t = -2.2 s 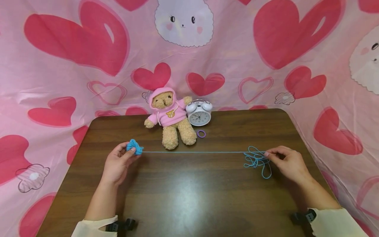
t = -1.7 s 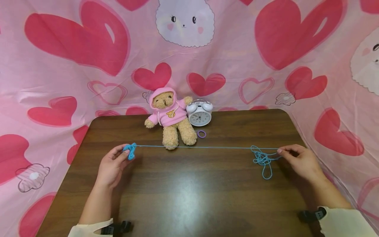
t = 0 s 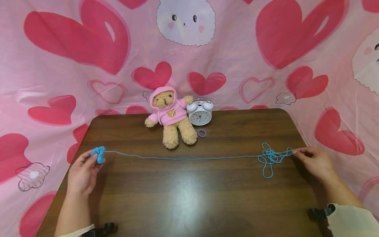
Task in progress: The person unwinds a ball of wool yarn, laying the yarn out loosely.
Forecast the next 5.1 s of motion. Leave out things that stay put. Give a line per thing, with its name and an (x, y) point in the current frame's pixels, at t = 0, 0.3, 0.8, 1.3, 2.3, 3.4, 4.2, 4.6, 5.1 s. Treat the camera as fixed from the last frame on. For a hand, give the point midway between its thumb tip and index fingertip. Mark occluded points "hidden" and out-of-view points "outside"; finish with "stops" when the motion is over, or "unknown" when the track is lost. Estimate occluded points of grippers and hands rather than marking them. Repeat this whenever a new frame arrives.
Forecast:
blue wool yarn ball: (99, 154) (109, 153) (114, 151) (124, 148) (148, 144) (174, 145) (186, 146) (184, 145) (180, 145)
left hand: (94, 153) (104, 152) (110, 150) (120, 148) (144, 142) (172, 143) (184, 145) (183, 144) (177, 144)
right hand: (298, 153) (297, 154) (296, 152) (282, 148) (240, 142) (204, 150) (190, 152) (192, 151) (199, 150)

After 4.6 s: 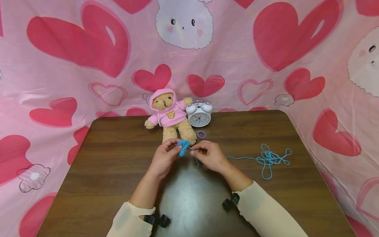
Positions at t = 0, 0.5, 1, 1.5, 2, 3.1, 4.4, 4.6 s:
blue wool yarn ball: (184, 146) (179, 146) (171, 146) (162, 147) (153, 148) (148, 155) (137, 156) (132, 156)
left hand: (182, 145) (177, 145) (168, 145) (160, 146) (150, 147) (145, 150) (134, 150) (130, 150)
right hand: (191, 153) (199, 151) (207, 151) (217, 151) (229, 152) (246, 148) (269, 147) (275, 148)

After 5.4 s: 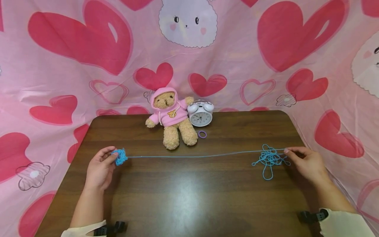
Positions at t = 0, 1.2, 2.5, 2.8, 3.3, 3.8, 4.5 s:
blue wool yarn ball: (121, 157) (108, 161) (132, 155) (137, 153) (150, 150) (161, 149) (178, 152)
left hand: (114, 151) (102, 153) (127, 148) (132, 147) (146, 144) (158, 143) (175, 146)
right hand: (290, 151) (301, 152) (278, 150) (267, 147) (245, 146) (225, 148) (200, 154)

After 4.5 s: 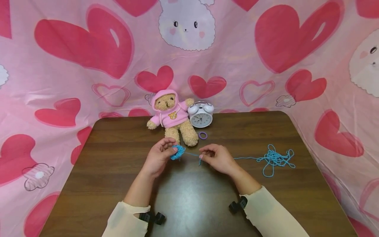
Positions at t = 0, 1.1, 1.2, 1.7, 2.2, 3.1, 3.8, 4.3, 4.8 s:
blue wool yarn ball: (178, 152) (182, 153) (181, 153) (173, 153) (167, 154) (161, 159) (153, 157) (147, 156) (137, 154)
left hand: (176, 146) (179, 147) (178, 147) (170, 147) (164, 148) (158, 152) (148, 151) (139, 150) (128, 149)
right hand: (200, 155) (195, 156) (197, 156) (209, 153) (221, 151) (244, 146) (262, 146) (274, 147) (284, 150)

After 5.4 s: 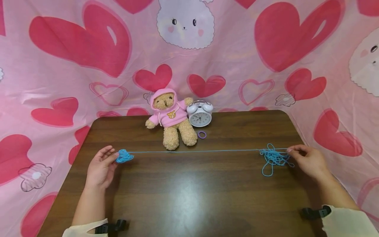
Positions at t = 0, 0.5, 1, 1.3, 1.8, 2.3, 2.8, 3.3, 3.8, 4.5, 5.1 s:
blue wool yarn ball: (124, 156) (118, 158) (126, 157) (129, 155) (136, 154) (139, 150) (143, 150) (147, 151) (152, 151) (159, 152) (161, 152)
left hand: (113, 151) (106, 153) (116, 152) (119, 152) (127, 151) (132, 150) (138, 150) (142, 150) (147, 148) (156, 148) (157, 147)
right hand: (292, 151) (299, 153) (293, 157) (294, 156) (289, 153) (266, 148) (241, 147) (218, 152) (200, 154) (184, 158) (187, 157)

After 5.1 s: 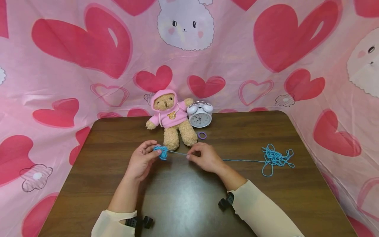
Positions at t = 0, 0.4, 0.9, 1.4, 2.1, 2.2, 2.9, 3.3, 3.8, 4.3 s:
blue wool yarn ball: (161, 152) (160, 154) (154, 153) (154, 154) (146, 150) (144, 150) (138, 150) (134, 150) (131, 156) (128, 155)
left hand: (157, 148) (156, 148) (150, 148) (149, 149) (140, 147) (139, 147) (130, 147) (127, 147) (125, 148) (121, 149)
right hand: (187, 157) (196, 154) (209, 152) (223, 149) (241, 152) (244, 152) (268, 152) (281, 154) (296, 154) (302, 153)

